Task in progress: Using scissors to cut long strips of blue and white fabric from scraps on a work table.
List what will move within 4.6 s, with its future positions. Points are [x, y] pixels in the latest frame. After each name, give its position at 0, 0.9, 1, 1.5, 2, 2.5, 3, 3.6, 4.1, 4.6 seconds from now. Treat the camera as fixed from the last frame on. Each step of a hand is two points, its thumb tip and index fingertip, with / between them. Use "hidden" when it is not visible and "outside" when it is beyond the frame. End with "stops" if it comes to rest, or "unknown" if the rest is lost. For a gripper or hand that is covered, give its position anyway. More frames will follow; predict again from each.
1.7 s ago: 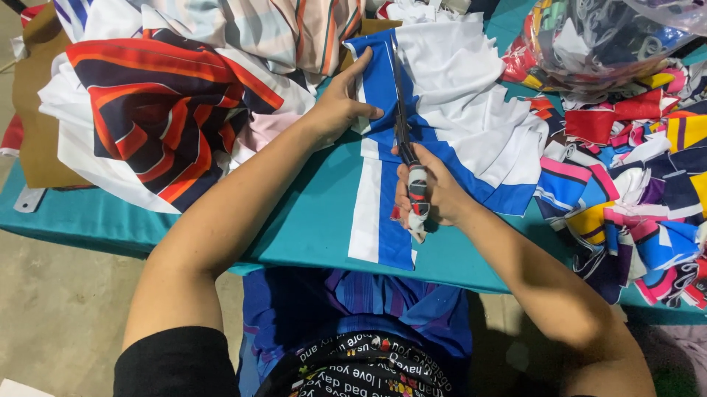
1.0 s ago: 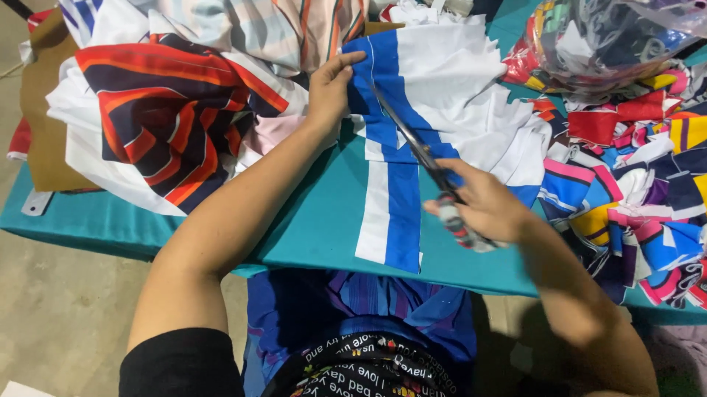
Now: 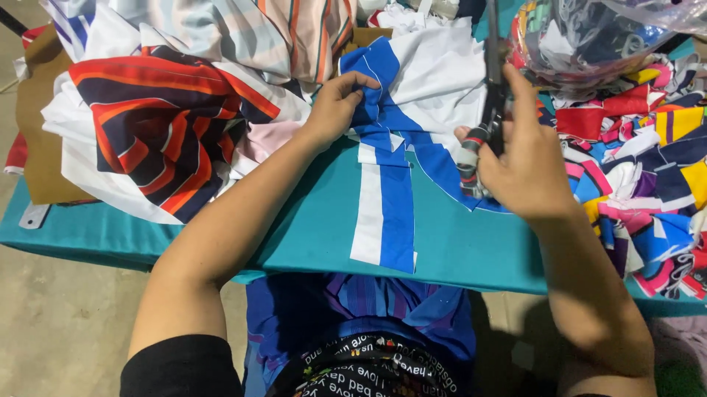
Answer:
large black scissors: [494, 88] [436, 67] [448, 63] [499, 66] [432, 68] [460, 62] [478, 58] [493, 65] [471, 61] [465, 63]
blue and white fabric: [422, 119] [412, 120] [416, 120] [436, 136] [442, 155] [433, 146] [431, 141] [433, 141] [428, 140] [426, 140]
left hand: [359, 90]/[378, 86] [352, 91]/[369, 69] [350, 96]/[362, 70] [406, 155]/[410, 156] [403, 123]/[403, 122] [420, 142]/[416, 144] [412, 73]/[416, 69] [395, 84]/[381, 88] [407, 83]/[396, 40] [404, 108]/[419, 112]
right hand: [479, 141]/[505, 68] [438, 118]/[442, 69] [444, 114]/[454, 67] [474, 99]/[516, 45] [429, 115]/[444, 73] [444, 112]/[462, 67] [458, 112]/[489, 70] [459, 92]/[488, 70] [442, 105]/[474, 74] [436, 110]/[470, 60]

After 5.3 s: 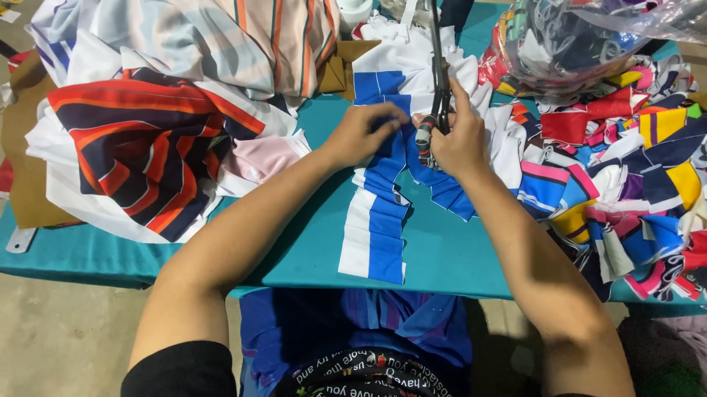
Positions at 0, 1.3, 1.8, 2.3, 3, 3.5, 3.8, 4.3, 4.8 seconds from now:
large black scissors: [440, 75] [439, 198] [425, 182] [404, 153] stops
blue and white fabric: [412, 152] [437, 149] [436, 149] [430, 147] stops
left hand: [398, 122]/[409, 117] [388, 104]/[392, 76] [390, 115]/[391, 70] [388, 113]/[380, 61] [390, 117]/[380, 61] [391, 119]/[381, 61] [392, 120]/[381, 61] [395, 128]/[386, 66] [395, 129]/[386, 68]
right hand: [427, 121]/[449, 78] [474, 217]/[425, 226] [448, 207]/[412, 196] [401, 172]/[391, 177] [399, 177]/[391, 178] [395, 182]/[391, 177] [395, 181]/[391, 175] stops

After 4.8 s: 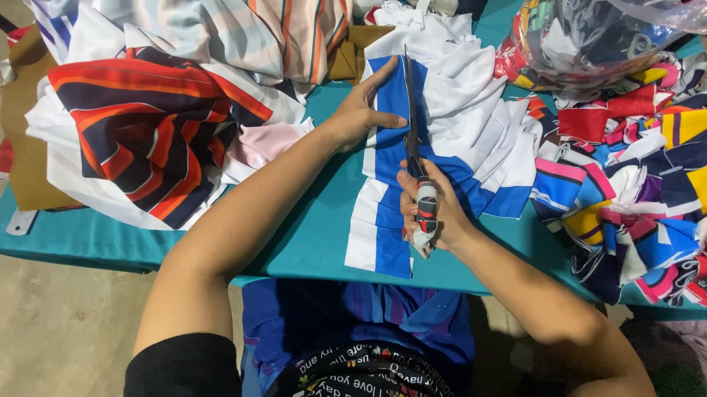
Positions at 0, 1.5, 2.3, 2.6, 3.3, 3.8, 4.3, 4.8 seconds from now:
large black scissors: [413, 149] [457, 181] [504, 125] [491, 70] [489, 79] [437, 99] [442, 118] [455, 129]
blue and white fabric: [439, 143] [425, 148] [423, 141] [421, 140] [430, 144] [412, 123] [420, 120] [425, 134]
left hand: [404, 123]/[397, 58] [373, 90]/[391, 60] [389, 87]/[401, 87] [393, 91]/[411, 94] [392, 106]/[416, 85] [382, 100]/[405, 93] [369, 77]/[372, 48] [369, 77]/[362, 39]
right hand: [401, 175]/[399, 167] [453, 242]/[453, 197] [486, 185]/[521, 162] [453, 112]/[496, 57] [473, 123]/[494, 76] [451, 109]/[423, 96] [488, 137]/[431, 132] [528, 135]/[453, 149]

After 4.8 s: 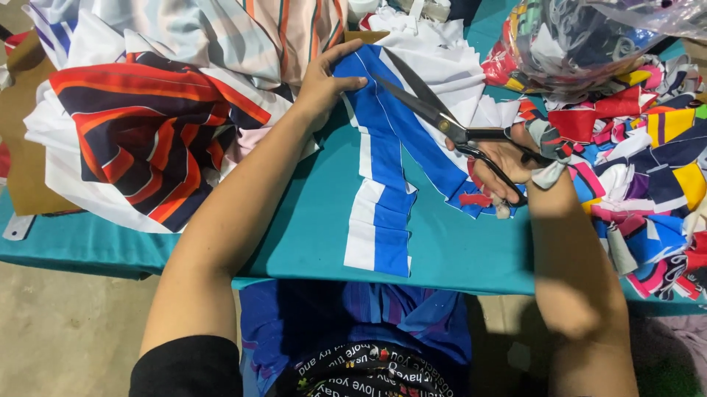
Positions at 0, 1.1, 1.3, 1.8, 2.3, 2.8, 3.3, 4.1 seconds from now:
large black scissors: [450, 128] [400, 132] stops
blue and white fabric: [420, 135] [431, 128] stops
left hand: [365, 78]/[358, 42] [369, 96]/[357, 35] [367, 80]/[354, 30] [372, 89]/[360, 30] [376, 90]/[359, 31] [380, 93]/[361, 32] [380, 95]/[360, 32] [380, 88]/[358, 33]
right hand: [520, 132]/[447, 147] [422, 161]/[393, 153] [423, 163]/[391, 153] [422, 163]/[393, 154] [410, 150]/[389, 157] [410, 149]/[391, 155] [403, 167]/[388, 155] [408, 160]/[391, 154]

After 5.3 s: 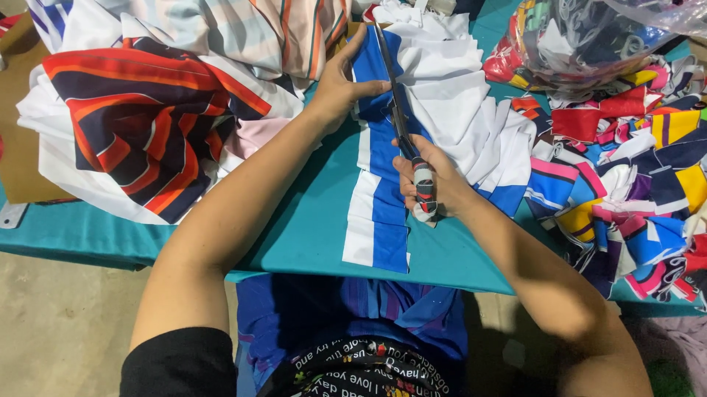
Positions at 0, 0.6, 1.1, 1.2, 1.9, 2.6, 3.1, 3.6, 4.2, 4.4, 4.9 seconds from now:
large black scissors: [400, 124] [402, 122] [401, 121] [404, 127] [468, 58] [482, 74] [479, 68] [506, 59] [454, 76] [461, 71] [485, 68]
blue and white fabric: [433, 124] [433, 124] [433, 123] [432, 120] [425, 130] [424, 133] [429, 123] [429, 140] [416, 141] [416, 143] [424, 146]
left hand: [388, 87]/[363, 25] [392, 94]/[369, 31] [378, 66]/[364, 28] [344, 49]/[355, 34] [384, 110]/[405, 105] [343, 83]/[369, 33] [449, 173]/[431, 171] [376, 96]/[371, 65] [372, 63]/[368, 63] [386, 83]/[383, 46] [391, 94]/[398, 91]
right hand: [393, 157]/[392, 143] [399, 155]/[393, 146] [399, 154]/[394, 139] [401, 171]/[398, 143] [444, 115]/[481, 53] [450, 123]/[496, 68] [446, 121]/[491, 65] [479, 128]/[520, 66] [432, 126]/[467, 79] [432, 125]/[471, 78] [452, 114]/[500, 71]

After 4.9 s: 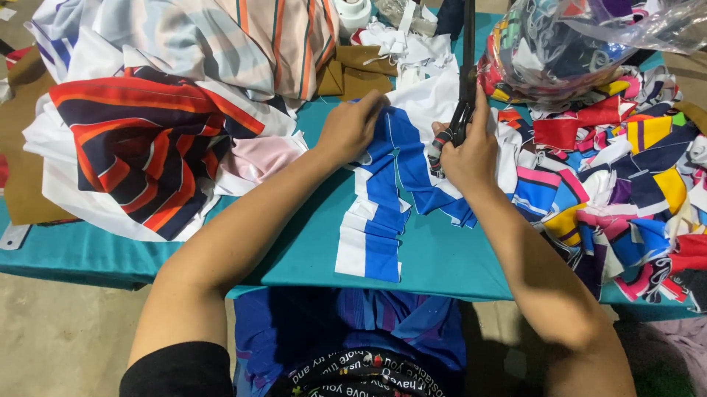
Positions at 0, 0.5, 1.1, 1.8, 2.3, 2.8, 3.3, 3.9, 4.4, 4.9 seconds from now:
large black scissors: [467, 82] [450, 93] [449, 89] [420, 128] [410, 128] [401, 162] [432, 154] [426, 162] [401, 158] [401, 158]
blue and white fabric: [414, 157] [411, 158] [410, 158] [404, 153] [399, 156] [414, 151] [411, 161] [408, 163] [425, 153] [426, 154]
left hand: [381, 108]/[387, 105] [384, 104]/[392, 85] [377, 115]/[397, 112] [378, 107]/[394, 99] [373, 111]/[396, 98] [376, 106]/[389, 93] [360, 85]/[368, 70] [368, 98]/[366, 60] [378, 112]/[368, 59] [385, 121]/[371, 61]
right hand: [439, 125]/[481, 84] [422, 140]/[463, 95] [424, 136]/[461, 89] [436, 167]/[407, 142] [448, 159]/[396, 135] [446, 190]/[390, 173] [505, 166]/[428, 176] [496, 167]/[421, 177] [432, 192]/[389, 177] [417, 196]/[390, 179]

